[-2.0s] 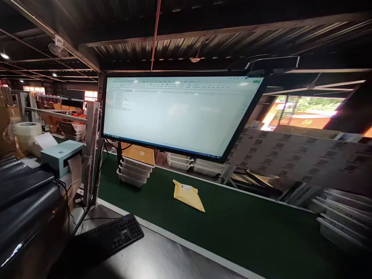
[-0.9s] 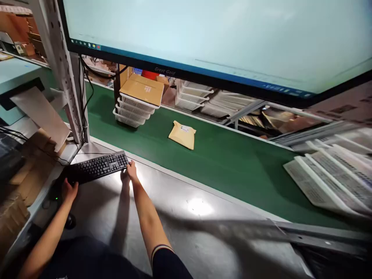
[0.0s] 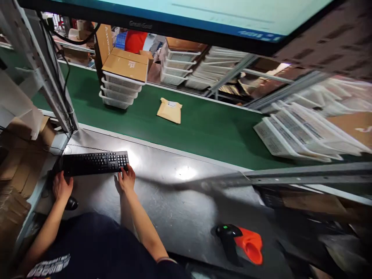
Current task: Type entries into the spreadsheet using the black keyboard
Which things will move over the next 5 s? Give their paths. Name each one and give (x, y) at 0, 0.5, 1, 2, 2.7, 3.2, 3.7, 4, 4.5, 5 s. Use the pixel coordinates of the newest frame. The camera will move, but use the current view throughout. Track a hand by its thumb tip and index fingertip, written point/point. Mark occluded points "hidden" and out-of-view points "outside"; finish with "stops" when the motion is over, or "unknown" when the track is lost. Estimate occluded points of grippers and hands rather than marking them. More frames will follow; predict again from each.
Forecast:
left hand: (71, 177)/(64, 171) (71, 185)/(68, 174) (71, 180)/(68, 169) (76, 180)/(74, 171) unknown
right hand: (120, 172)/(122, 167) (96, 178)/(94, 173) (95, 175)/(93, 170) (122, 168)/(124, 163) unknown

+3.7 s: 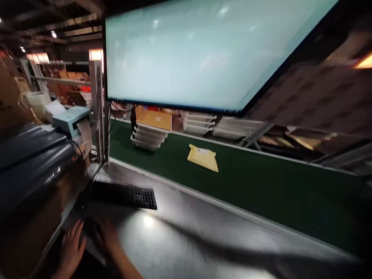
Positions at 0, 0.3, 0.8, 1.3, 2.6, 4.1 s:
left hand: (84, 229)/(87, 218) (89, 228)/(90, 219) (99, 223)/(103, 216) (103, 207)/(108, 200) (98, 200)/(95, 192) unknown
right hand: (100, 230)/(95, 218) (121, 204)/(122, 199) (128, 199)/(128, 193) (130, 197)/(130, 191) (143, 211)/(145, 208) unknown

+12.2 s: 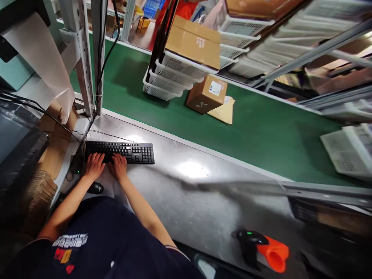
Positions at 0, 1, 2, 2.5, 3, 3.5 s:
left hand: (103, 163)/(104, 155) (102, 164)/(103, 156) (101, 160)/(100, 151) (97, 168)/(99, 161) unknown

